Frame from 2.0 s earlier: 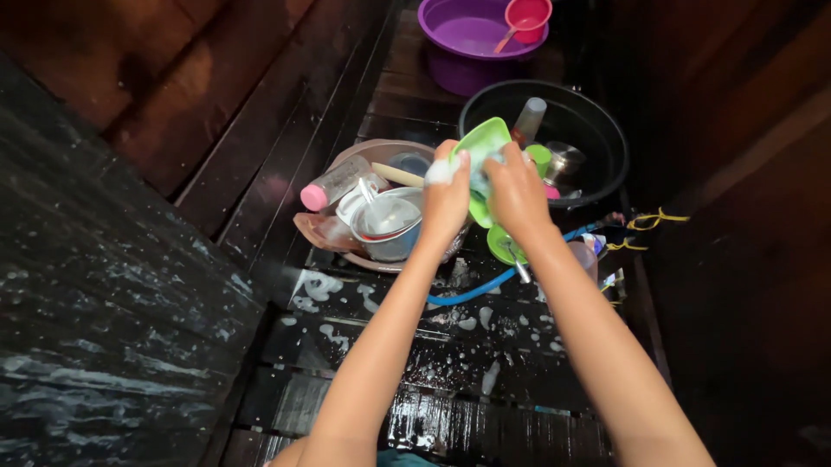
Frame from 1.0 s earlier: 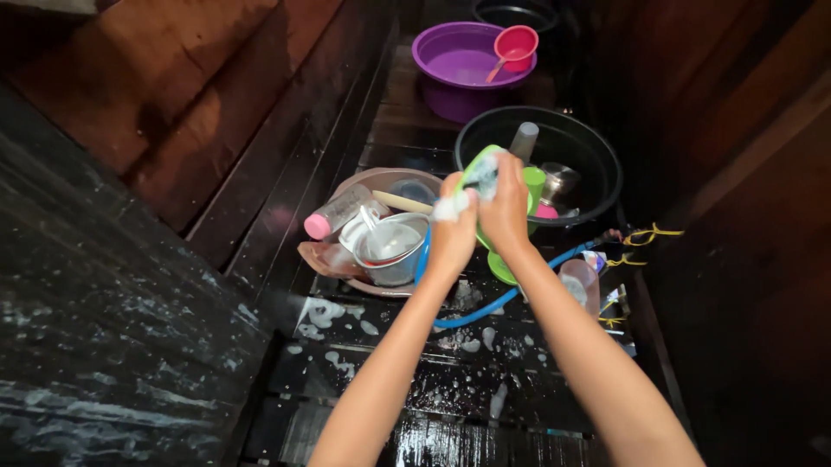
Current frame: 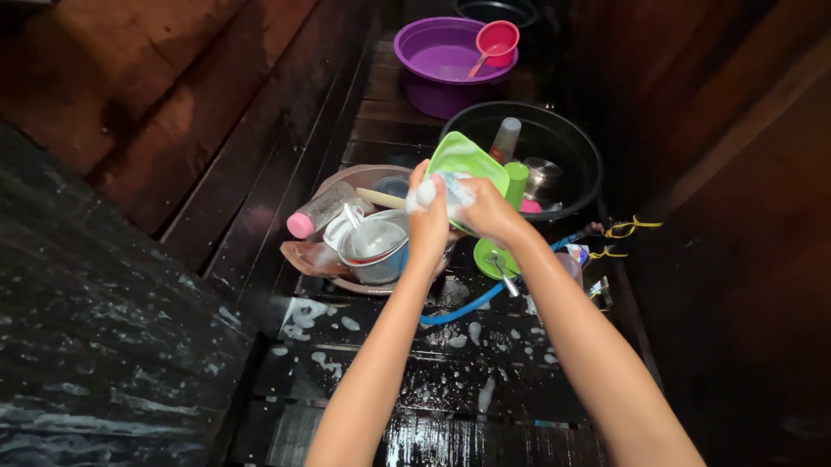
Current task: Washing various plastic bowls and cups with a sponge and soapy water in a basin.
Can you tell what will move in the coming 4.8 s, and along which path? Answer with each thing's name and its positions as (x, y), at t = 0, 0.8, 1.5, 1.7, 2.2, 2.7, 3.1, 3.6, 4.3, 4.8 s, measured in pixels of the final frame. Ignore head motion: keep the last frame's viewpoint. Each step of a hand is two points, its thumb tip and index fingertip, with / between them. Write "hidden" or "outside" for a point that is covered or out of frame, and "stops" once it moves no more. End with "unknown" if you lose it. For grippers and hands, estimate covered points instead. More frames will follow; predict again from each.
green square plastic bowl: (467, 175) (468, 180) (452, 184) (455, 175) (474, 195) (477, 184) (476, 184) (460, 165) (473, 172) (481, 181)
blue-green scrubbing sponge cloth: (454, 192) (452, 187) (445, 219) (447, 195) (478, 187) (469, 176) (469, 168) (455, 194) (458, 170) (474, 153)
left hand: (438, 177)/(433, 160) (439, 179)/(438, 163) (424, 183)/(420, 165) (429, 177)/(422, 157) (458, 195)/(447, 167) (459, 195)/(443, 158) (463, 188)/(453, 161) (434, 176)/(422, 150) (442, 173)/(435, 151) (456, 188)/(442, 162)
right hand: (446, 209)/(436, 197) (442, 207)/(437, 201) (444, 234)/(441, 225) (435, 212)/(438, 179) (488, 211)/(473, 191) (473, 190)/(474, 165) (468, 177)/(470, 153) (462, 204)/(460, 189) (456, 177)/(460, 152) (471, 159)/(485, 145)

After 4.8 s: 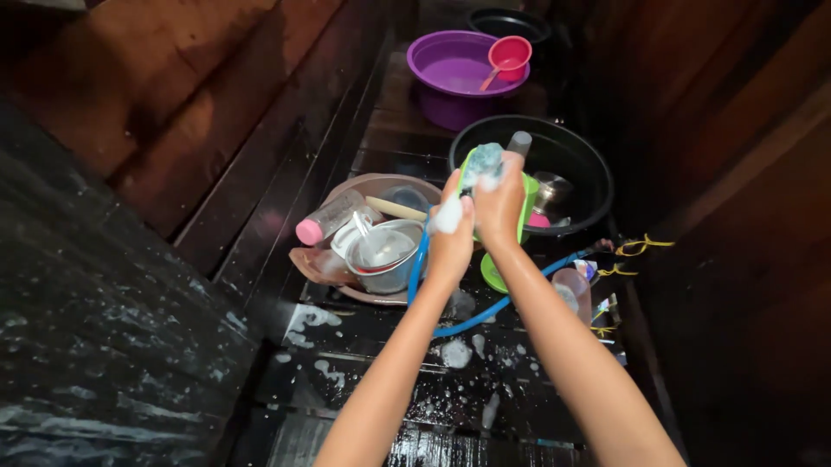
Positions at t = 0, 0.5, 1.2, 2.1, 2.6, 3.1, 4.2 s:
green square plastic bowl: (493, 193) (465, 188) (477, 187) (463, 177) (477, 187) (484, 186) (467, 173)
blue-green scrubbing sponge cloth: (486, 165) (465, 191) (470, 183) (454, 205) (477, 169) (482, 201) (459, 184)
left hand: (468, 200)/(454, 173) (442, 201)/(436, 155) (451, 210)/(445, 157) (434, 181)/(419, 146) (468, 196)/(446, 158) (466, 191)/(447, 154) (440, 183)/(424, 142)
right hand: (483, 170)/(497, 157) (480, 214)/(459, 192) (480, 199)/(477, 177) (457, 221)/(443, 203) (481, 182)/(491, 158) (491, 218)/(481, 202) (465, 199)/(471, 181)

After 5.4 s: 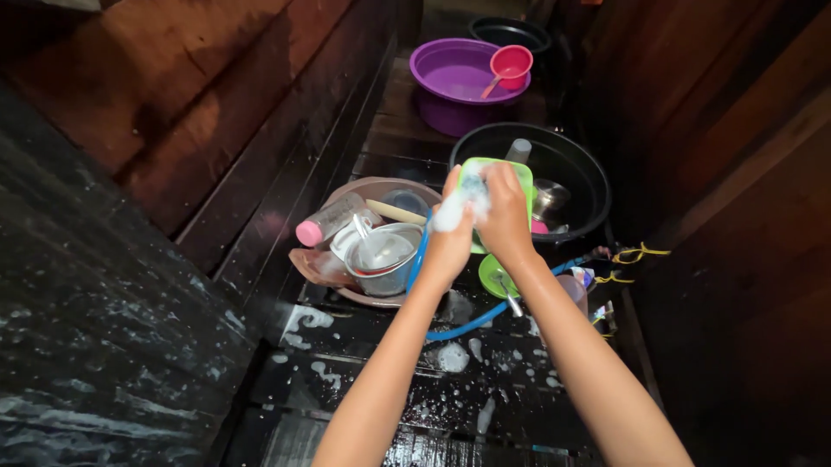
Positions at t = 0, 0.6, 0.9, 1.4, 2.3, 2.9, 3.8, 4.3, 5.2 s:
green square plastic bowl: (495, 200) (464, 181) (469, 187) (465, 184) (474, 211) (486, 212) (472, 213) (473, 229) (483, 198)
blue-green scrubbing sponge cloth: (475, 189) (544, 181) (523, 188) (519, 188) (498, 181) (507, 184) (493, 185) (484, 184) (516, 165)
left hand: (468, 205)/(455, 167) (442, 201)/(423, 153) (446, 214)/(444, 182) (468, 235)/(480, 221) (463, 203)/(471, 190) (473, 205)/(477, 200) (461, 195)/(464, 194) (464, 196)/(470, 187) (497, 226)/(468, 190)
right hand: (471, 203)/(482, 178) (554, 163)/(555, 150) (519, 176)/(502, 169) (502, 174)/(505, 167) (498, 175)/(506, 168) (505, 173)/(502, 167) (490, 174)/(493, 158) (482, 183)/(489, 159) (497, 176)/(504, 151)

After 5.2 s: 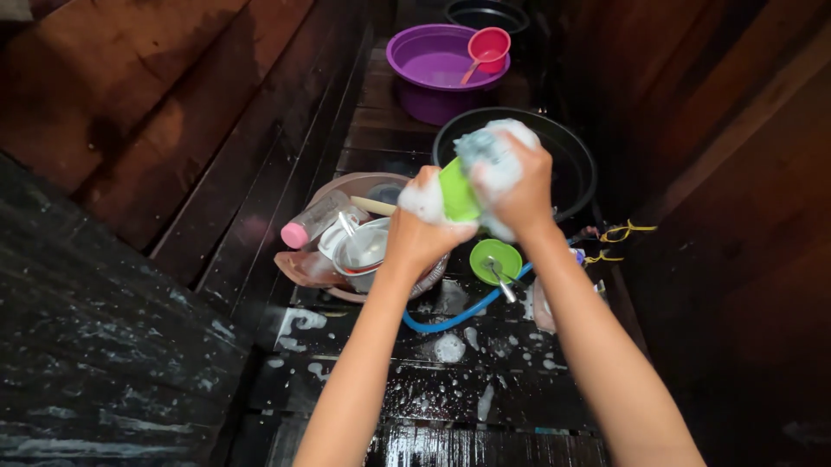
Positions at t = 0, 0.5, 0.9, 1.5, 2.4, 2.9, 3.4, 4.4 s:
green square plastic bowl: (461, 189) (447, 180) (444, 193) (441, 189) (465, 171) (443, 179) (465, 167) (456, 197)
blue-green scrubbing sponge cloth: (492, 153) (497, 164) (454, 173) (464, 173) (519, 171) (479, 160) (536, 154) (478, 178)
left hand: (477, 217)/(445, 182) (464, 201)/(416, 180) (463, 203)/(441, 177) (462, 203)/(436, 182) (472, 206)/(429, 173) (475, 201)/(430, 178) (458, 201)/(424, 148) (481, 213)/(448, 191)
right hand: (473, 166)/(478, 139) (494, 156)/(496, 136) (431, 194)/(421, 170) (444, 194)/(435, 157) (523, 145)/(501, 127) (462, 167)/(467, 125) (529, 158)/(536, 132) (466, 179)/(461, 152)

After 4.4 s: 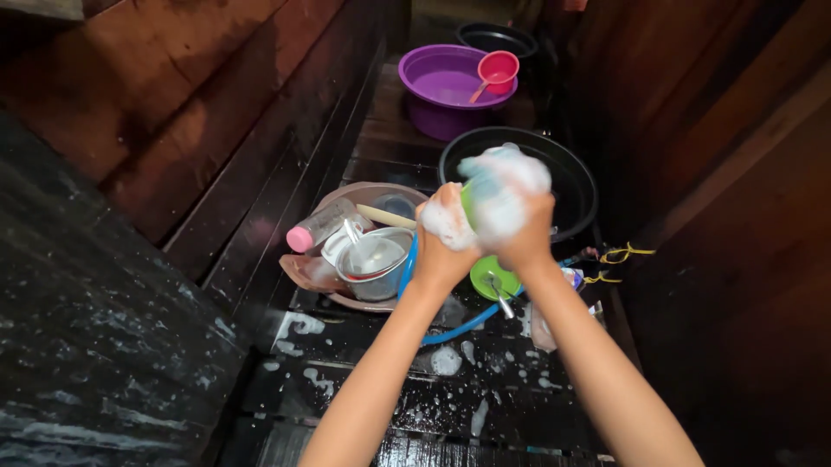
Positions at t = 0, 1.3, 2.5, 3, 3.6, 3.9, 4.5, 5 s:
green square plastic bowl: (475, 204) (462, 202) (461, 194) (468, 191) (464, 212) (462, 196) (467, 189) (461, 187)
blue-green scrubbing sponge cloth: (499, 185) (499, 182) (510, 175) (525, 188) (477, 193) (509, 167) (521, 168) (501, 158)
left hand: (499, 220)/(467, 198) (483, 223)/(449, 204) (475, 220)/(432, 192) (472, 221)/(434, 187) (479, 232)/(455, 195) (479, 220)/(440, 192) (477, 215)/(437, 188) (491, 211)/(449, 187)
right hand: (488, 186)/(484, 160) (478, 192)/(475, 164) (502, 174)/(499, 165) (520, 170)/(509, 162) (454, 197)/(457, 175) (496, 169)/(490, 149) (499, 171)/(493, 159) (490, 158)/(498, 138)

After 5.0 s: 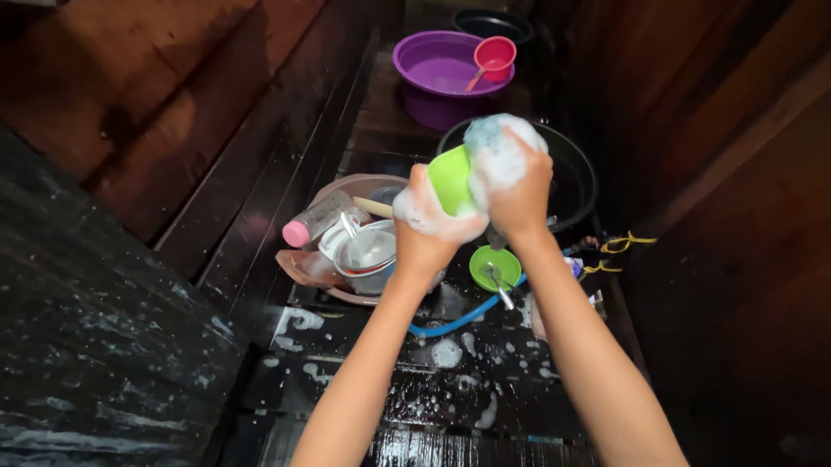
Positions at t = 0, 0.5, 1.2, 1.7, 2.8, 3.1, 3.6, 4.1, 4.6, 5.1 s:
green square plastic bowl: (456, 180) (440, 193) (416, 192) (427, 196) (453, 184) (450, 186) (435, 192) (447, 200) (447, 193) (450, 169)
blue-green scrubbing sponge cloth: (496, 150) (492, 153) (454, 168) (471, 174) (511, 190) (507, 181) (507, 147) (452, 191) (441, 225) (420, 185)
left hand: (486, 204)/(444, 180) (410, 171)/(423, 170) (384, 177)/(402, 186) (398, 179)/(410, 203) (485, 229)/(479, 207) (428, 203)/(391, 162) (404, 187)/(400, 176) (430, 198)/(414, 173) (412, 184)/(413, 165) (420, 190)/(419, 174)
right hand: (485, 150)/(493, 130) (494, 164)/(511, 136) (455, 180)/(462, 165) (472, 194)/(472, 167) (487, 200)/(486, 173) (486, 186)/(481, 179) (529, 148)/(525, 119) (461, 199)/(472, 177) (447, 241)/(436, 221) (423, 213)/(424, 170)

